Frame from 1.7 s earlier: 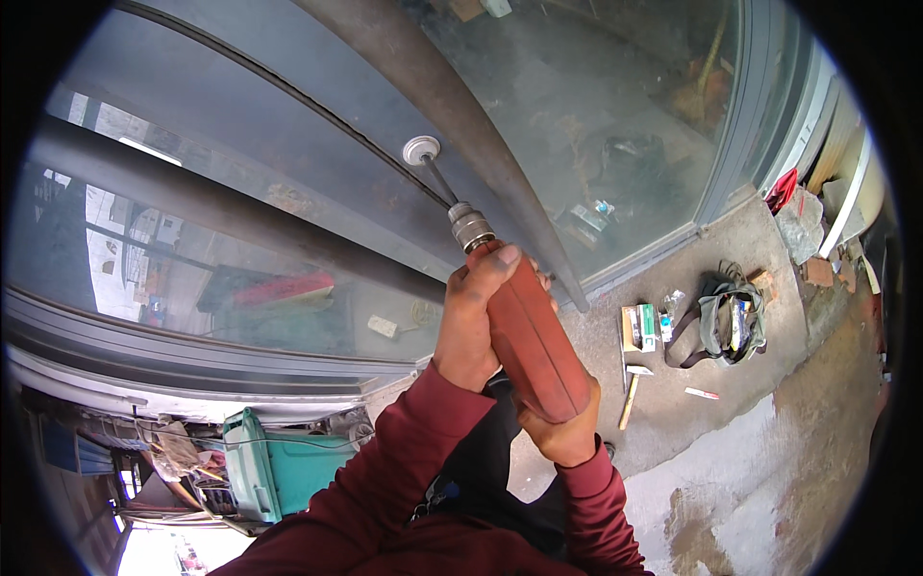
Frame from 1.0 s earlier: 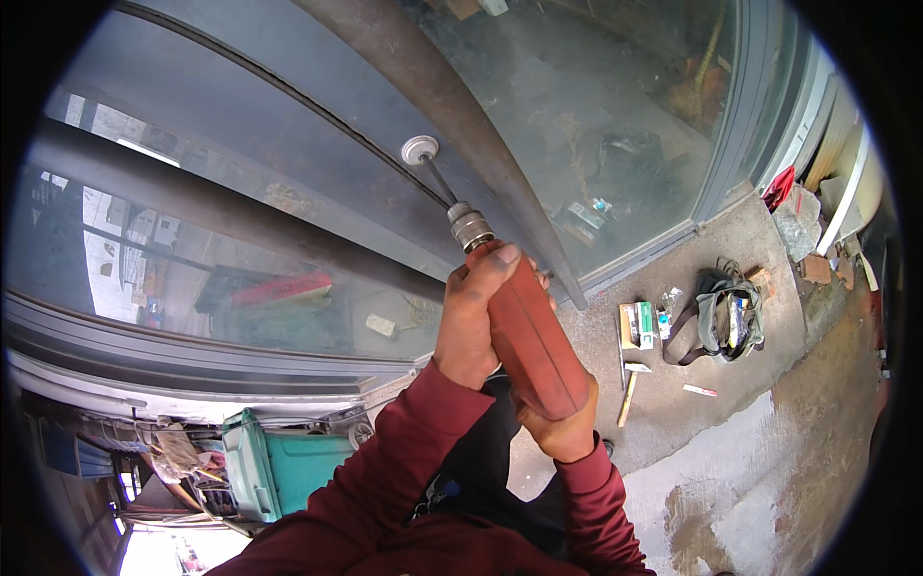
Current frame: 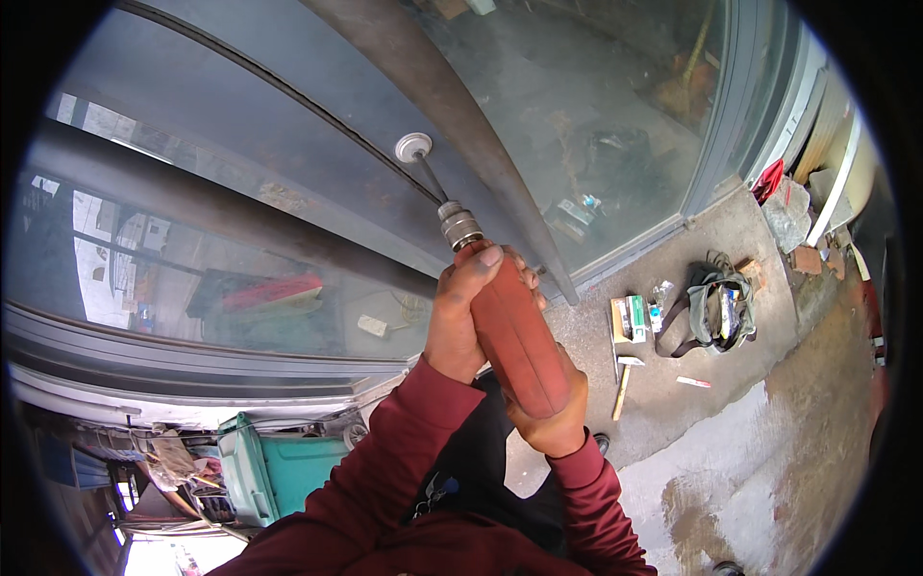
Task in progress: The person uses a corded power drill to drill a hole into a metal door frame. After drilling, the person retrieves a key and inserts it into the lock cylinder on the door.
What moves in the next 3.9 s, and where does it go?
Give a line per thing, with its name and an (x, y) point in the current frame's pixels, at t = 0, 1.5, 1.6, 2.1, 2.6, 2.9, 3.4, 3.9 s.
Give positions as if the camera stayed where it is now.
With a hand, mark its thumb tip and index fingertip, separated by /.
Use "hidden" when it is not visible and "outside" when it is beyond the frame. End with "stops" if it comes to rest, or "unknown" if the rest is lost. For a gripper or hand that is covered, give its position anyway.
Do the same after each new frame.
red corded power drill: (509, 318) (531, 309) (532, 308) (533, 307) (521, 317) (516, 318) (511, 320) (507, 314)
left hand: (489, 252)/(508, 257) (499, 232)/(522, 244) (498, 234)/(523, 245) (500, 234)/(520, 245) (506, 254)/(523, 264) (509, 260)/(518, 266) (505, 264)/(516, 270) (504, 262)/(510, 264)
right hand: (499, 391)/(528, 338) (527, 397)/(543, 350) (530, 399)/(544, 352) (531, 399)/(547, 351) (512, 387)/(528, 336) (503, 380)/(520, 332) (498, 389)/(512, 337) (490, 372)/(507, 328)

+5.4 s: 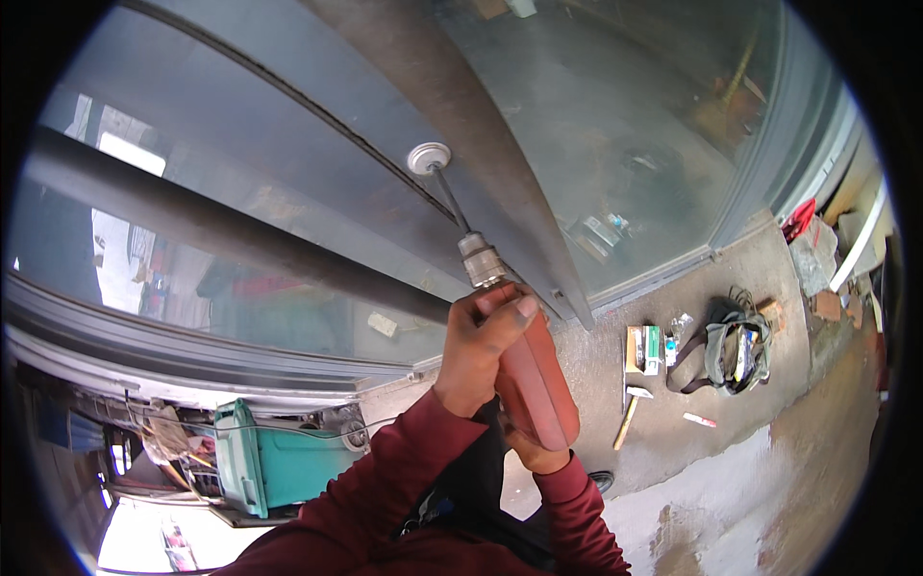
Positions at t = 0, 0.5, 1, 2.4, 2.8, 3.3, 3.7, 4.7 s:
red corded power drill: (525, 353) (523, 344) (522, 342) (519, 353) (541, 360) (563, 357) (577, 353) (586, 347)
left hand: (526, 303)/(533, 303) (529, 302)/(532, 300) (532, 302)/(531, 298) (521, 306)/(529, 302) (525, 289)/(543, 299) (531, 275)/(554, 284) (536, 270)/(562, 281) (520, 244)/(572, 260)
right hand: (497, 422)/(511, 374) (498, 401)/(520, 350) (501, 402)/(519, 353) (493, 415)/(515, 364) (521, 429)/(536, 393) (546, 441)/(555, 419) (565, 442)/(577, 418) (581, 457)/(598, 426)

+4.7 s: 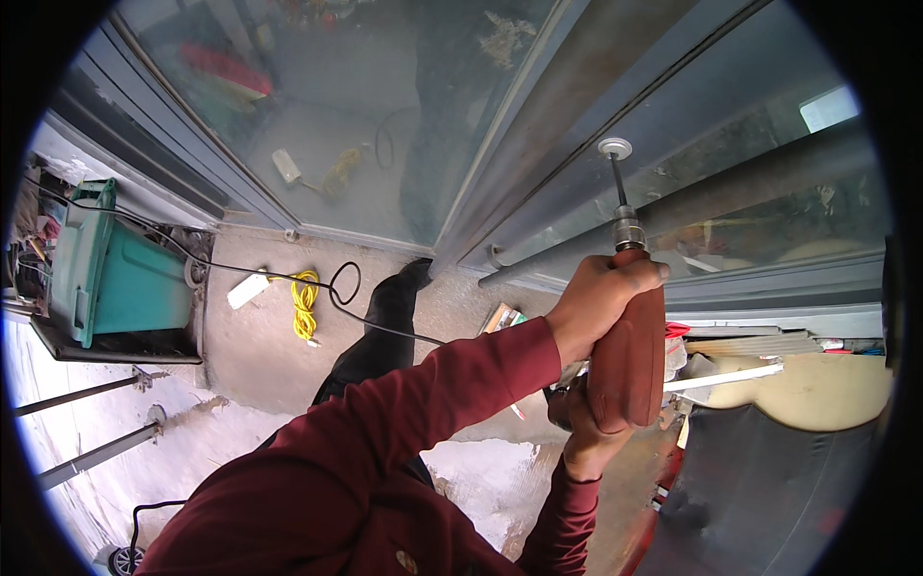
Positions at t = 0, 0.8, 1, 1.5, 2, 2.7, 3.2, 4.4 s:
red corded power drill: (632, 331) (650, 328) (658, 325) (668, 323) (680, 319) stops
left hand: (662, 266)/(653, 283) (675, 253)/(672, 273) (679, 250)/(676, 270) (687, 244)/(683, 264) (694, 236)/(691, 255) stops
right hand: (570, 395)/(590, 378) (597, 399)/(616, 382) (604, 399)/(631, 376) (621, 398)/(639, 378) (635, 400)/(652, 377) (638, 400)/(661, 373) stops

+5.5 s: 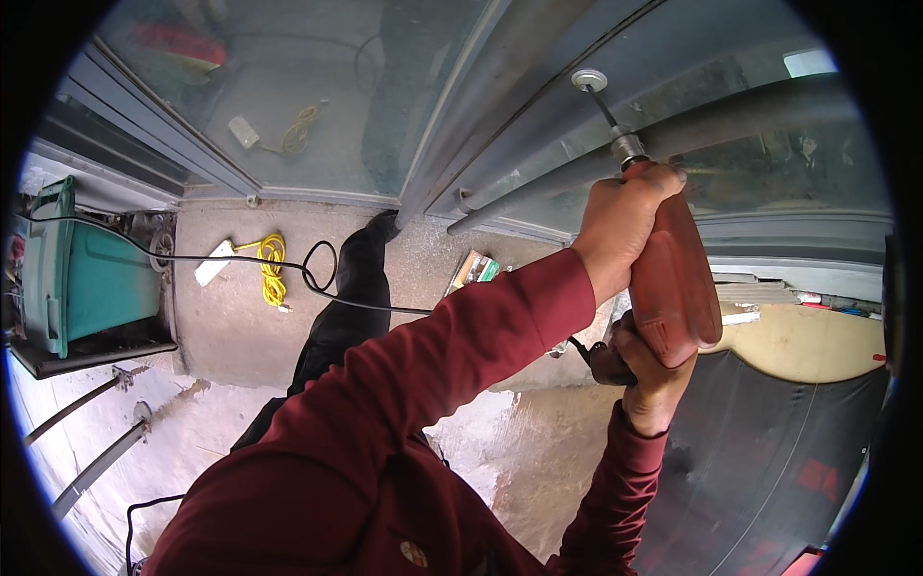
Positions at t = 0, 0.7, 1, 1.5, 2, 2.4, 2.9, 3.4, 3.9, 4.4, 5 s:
red corded power drill: (669, 253) (646, 258) (631, 260) (589, 259) (570, 251) (560, 250) stops
left hand: (680, 170)/(674, 187) (666, 179)/(658, 194) (658, 185)/(648, 200) (626, 191)/(610, 203) (618, 187)/(602, 205) (620, 182)/(599, 205) (612, 175)/(594, 201) (612, 172)/(595, 201) (613, 174)/(595, 201) stops
right hand: (626, 334)/(639, 314) (597, 330)/(608, 319) (577, 327)/(592, 311) (527, 318)/(548, 305) (507, 311)/(538, 281) (499, 304)/(530, 280) (496, 306)/(532, 274) (501, 303)/(534, 278) (496, 302)/(531, 268) (500, 301)/(531, 274) (501, 302)/(532, 276)

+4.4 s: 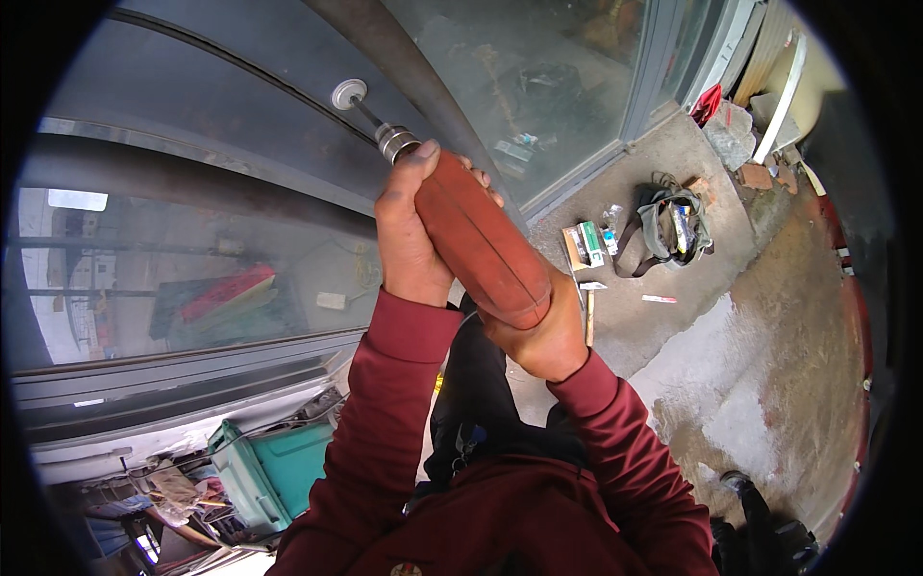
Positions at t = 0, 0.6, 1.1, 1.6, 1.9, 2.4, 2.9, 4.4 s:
red corded power drill: (470, 230) (474, 228) (475, 229) (475, 228) (475, 227) (456, 234) (445, 233) (480, 229)
right hand: (483, 314)/(493, 265) (487, 313)/(497, 266) (487, 314)/(498, 267) (489, 312)/(498, 268) (491, 311)/(500, 267) (477, 316)/(493, 258) (464, 315)/(485, 257) (492, 312)/(503, 262)

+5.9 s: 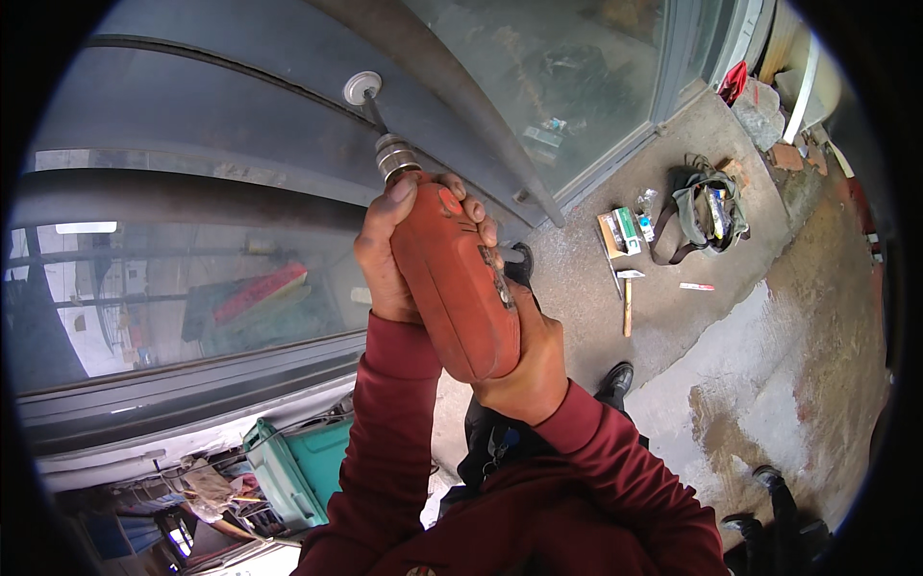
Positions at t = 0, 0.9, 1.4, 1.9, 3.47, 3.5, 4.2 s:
red corded power drill: (446, 266) (434, 270) (483, 250) (508, 234) (525, 217) (524, 218) (513, 223)
left hand: (392, 178)/(454, 190) (381, 184)/(445, 195) (425, 160)/(474, 179) (456, 150)/(489, 168) (458, 127)/(491, 145) (456, 127)/(489, 144) (449, 130)/(480, 149)
right hand: (462, 353)/(491, 277) (452, 354)/(482, 278) (497, 331)/(507, 282) (515, 320)/(521, 263) (545, 303)/(546, 251) (544, 306)/(544, 253) (532, 311)/(542, 268)

